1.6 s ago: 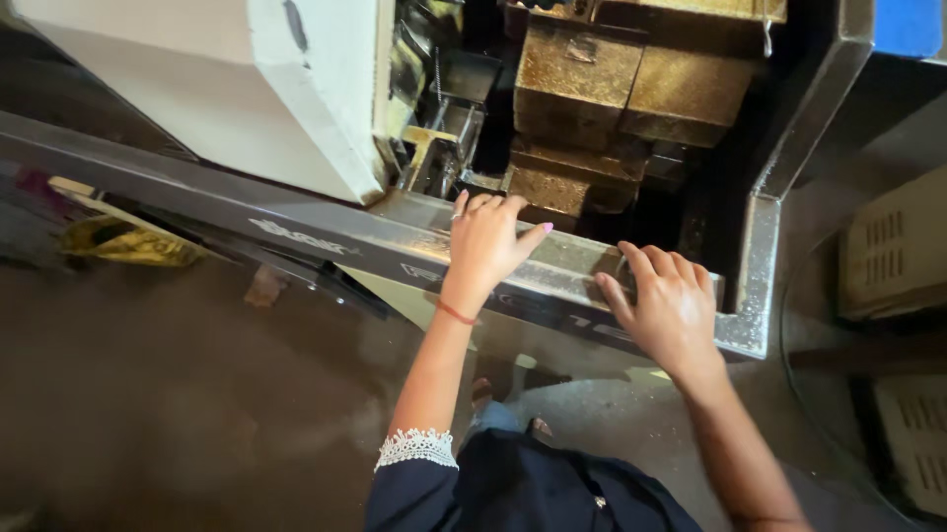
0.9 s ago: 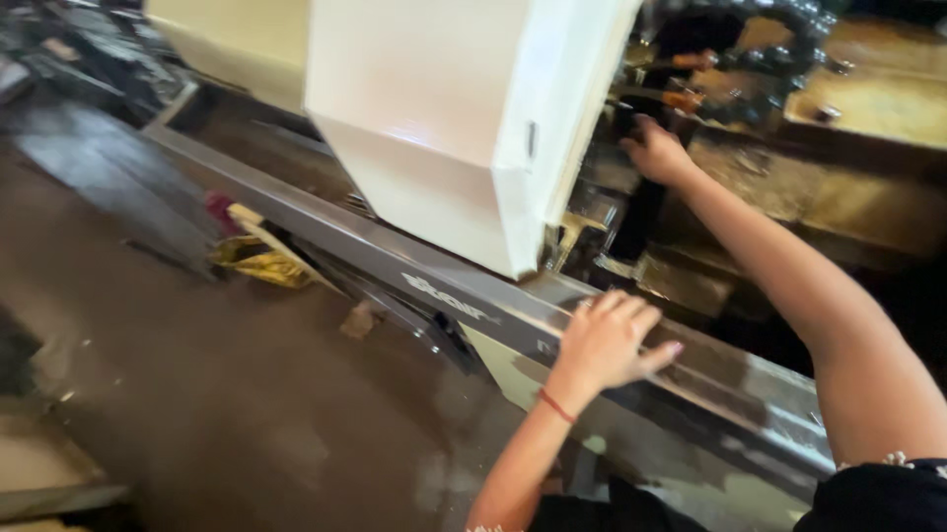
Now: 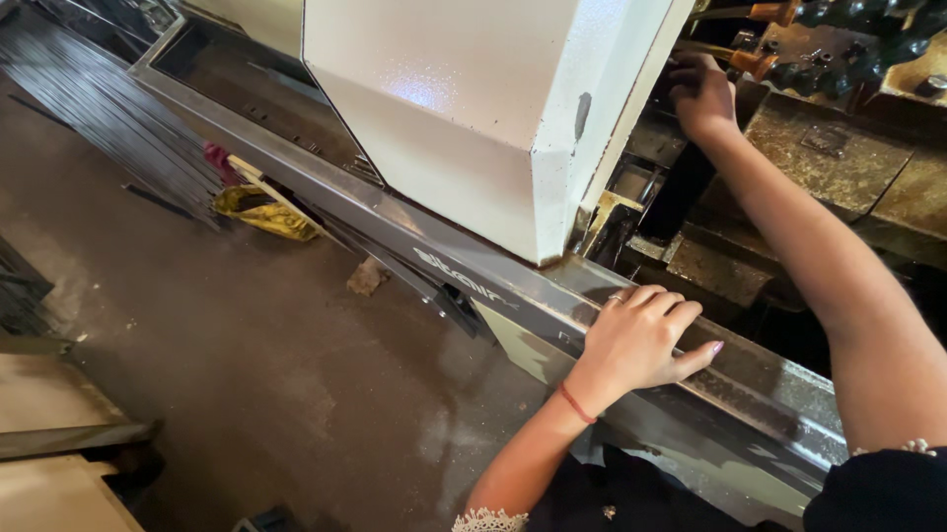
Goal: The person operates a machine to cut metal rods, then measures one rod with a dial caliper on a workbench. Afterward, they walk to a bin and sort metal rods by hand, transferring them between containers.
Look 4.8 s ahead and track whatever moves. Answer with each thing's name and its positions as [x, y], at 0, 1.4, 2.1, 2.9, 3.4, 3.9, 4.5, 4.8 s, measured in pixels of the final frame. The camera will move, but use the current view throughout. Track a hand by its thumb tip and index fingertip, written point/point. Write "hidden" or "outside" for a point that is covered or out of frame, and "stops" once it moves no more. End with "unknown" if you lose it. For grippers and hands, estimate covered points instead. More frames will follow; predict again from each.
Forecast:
left hand: [714, 345]/[690, 312] [710, 330]/[679, 308] [708, 329]/[677, 306] [707, 327]/[679, 302] [701, 325]/[675, 303] [698, 321]/[672, 301] [694, 318]/[672, 296] [691, 316]/[667, 292]
right hand: [674, 87]/[677, 52] [660, 41]/[686, 32] [659, 44]/[686, 31] [664, 48]/[693, 32] [660, 50]/[691, 37] [660, 52]/[681, 34] [652, 46]/[667, 39] [649, 46]/[672, 39]

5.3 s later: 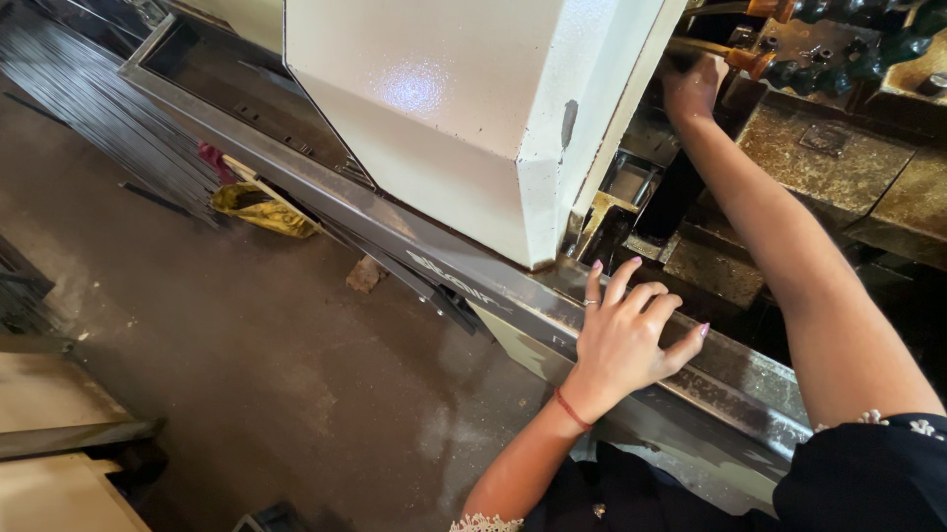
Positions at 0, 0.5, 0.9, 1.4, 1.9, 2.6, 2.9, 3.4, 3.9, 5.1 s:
left hand: [702, 332]/[673, 305] [703, 332]/[673, 305] [701, 337]/[685, 302] [699, 340]/[702, 290] [698, 337]/[690, 300] [696, 338]/[690, 276] [695, 337]/[682, 267] [690, 341]/[683, 308] [683, 337]/[653, 337] [676, 328]/[631, 344]
right hand: [656, 48]/[681, 39] [660, 54]/[683, 41] [663, 55]/[680, 39] [656, 46]/[679, 35] [655, 45]/[686, 31] [657, 50]/[688, 44] [652, 47]/[683, 47] [653, 52]/[662, 43] [643, 44]/[657, 43] [644, 51]/[652, 47]

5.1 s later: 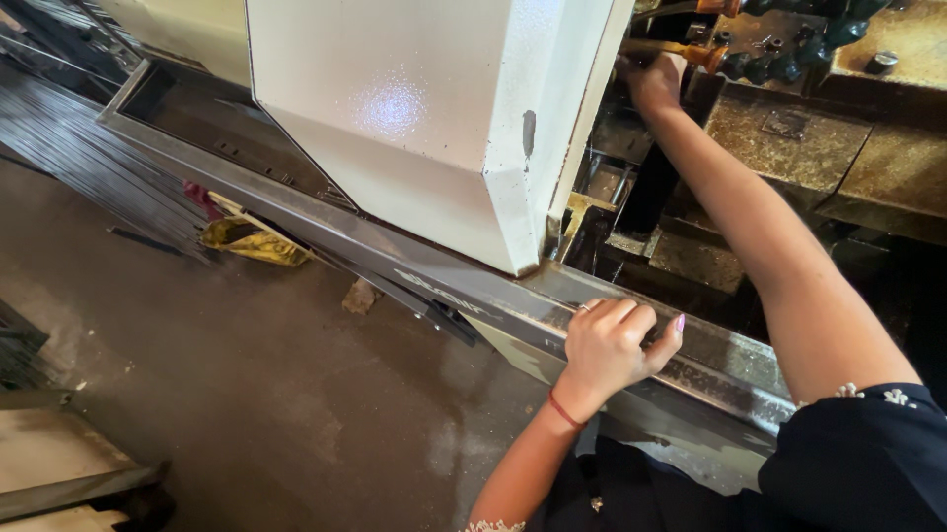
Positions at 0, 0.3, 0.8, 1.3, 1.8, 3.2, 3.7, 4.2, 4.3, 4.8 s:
left hand: [679, 319]/[637, 340] [678, 314]/[636, 337] [677, 312]/[635, 333] [674, 312]/[630, 331] [673, 310]/[629, 329] [656, 301]/[621, 323] [736, 380]/[736, 370] outside outside outside
right hand: [611, 53]/[618, 48] [614, 50]/[620, 40] [611, 46]/[618, 40] [608, 44]/[616, 36] [605, 42]/[617, 38] [614, 119]/[604, 104] outside outside outside outside

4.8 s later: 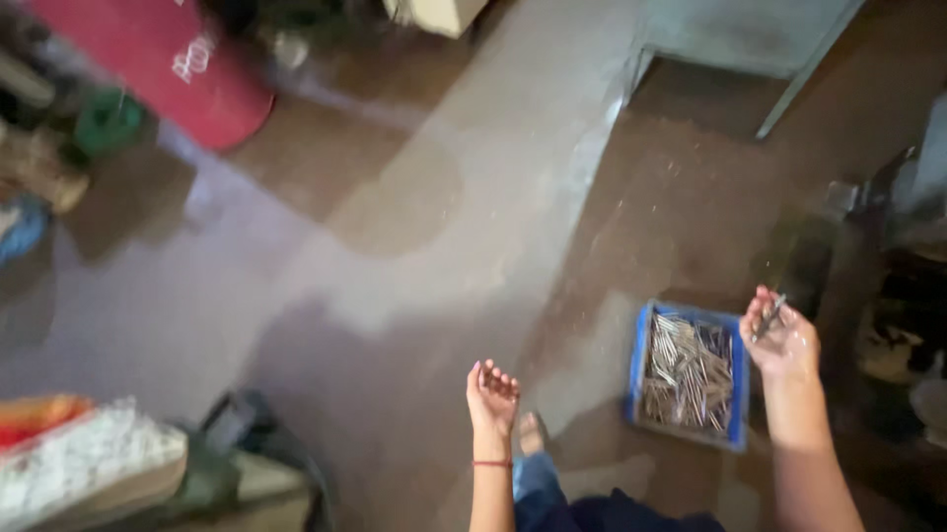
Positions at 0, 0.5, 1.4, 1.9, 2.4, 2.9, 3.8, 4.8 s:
small machined metal rod: [768, 316] [780, 241] [850, 83] outside outside outside outside outside
left hand: [474, 361]/[486, 364] [553, 204]/[564, 212] [622, 15]/[627, 18] outside outside outside outside outside
right hand: [777, 292]/[764, 282] [799, 229]/[797, 217] [836, 80]/[847, 76] outside outside outside outside outside

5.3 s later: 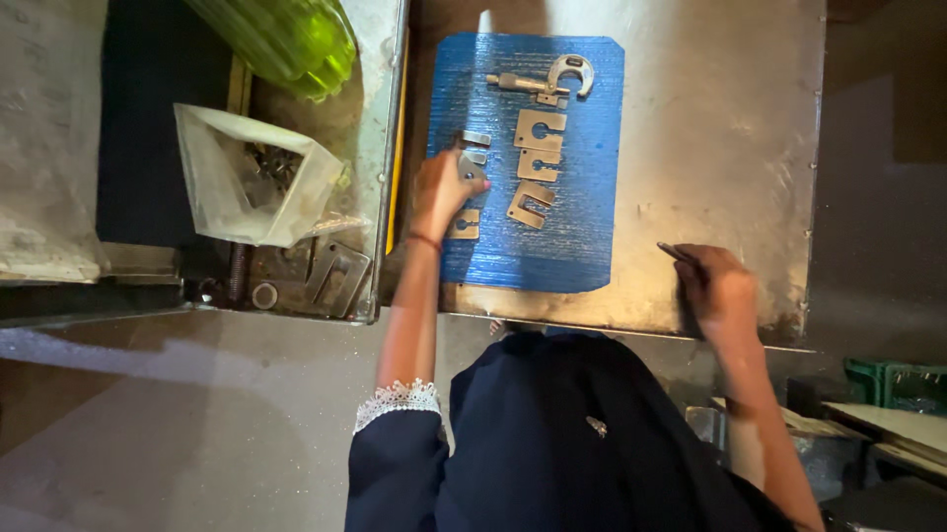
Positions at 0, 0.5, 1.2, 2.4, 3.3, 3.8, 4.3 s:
small machined metal rod: [679, 256] [548, 245] [565, 270] [635, 328] [716, 300] [704, 281] [572, 280]
steel keyhole snap gauge: [472, 167] [527, 227] [537, 260] hidden [457, 204] stops
dark U-shaped snap gauge: [472, 142] [472, 142] [472, 142] [472, 142] [478, 151] [492, 224] [551, 270]
left hand: [491, 183]/[470, 164] [522, 189]/[528, 211] [552, 216]/[548, 234] [529, 160]/[530, 183] [496, 158]/[451, 137] [466, 197]/[492, 220] [551, 229]/[555, 251]
right hand: [681, 264]/[682, 246] [539, 242]/[541, 233] [555, 271]/[555, 262] [641, 320]/[642, 323] [702, 296]/[711, 282] [693, 286]/[702, 272] [573, 291]/[573, 275]

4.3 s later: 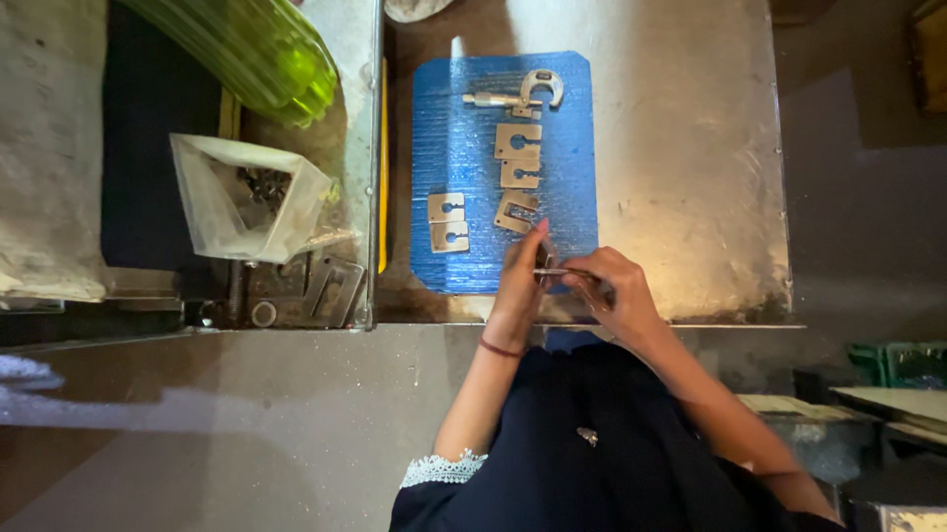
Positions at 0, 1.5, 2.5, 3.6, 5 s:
small machined metal rod: [564, 272] [615, 289] [400, 338] [476, 262] [441, 243]
dark U-shaped snap gauge: [542, 262] [438, 163] hidden [427, 162] [427, 162]
dial caliper: hidden hidden hidden [499, 195] [565, 207]
left hand: [538, 226]/[545, 247] [442, 149]/[432, 170] [379, 339]/[381, 323] [463, 246]/[483, 269] [418, 234]/[416, 210]
right hand: [566, 283]/[565, 267] [591, 275]/[625, 292] [409, 156]/[404, 144] [526, 217]/[563, 184] [583, 254]/[589, 232]

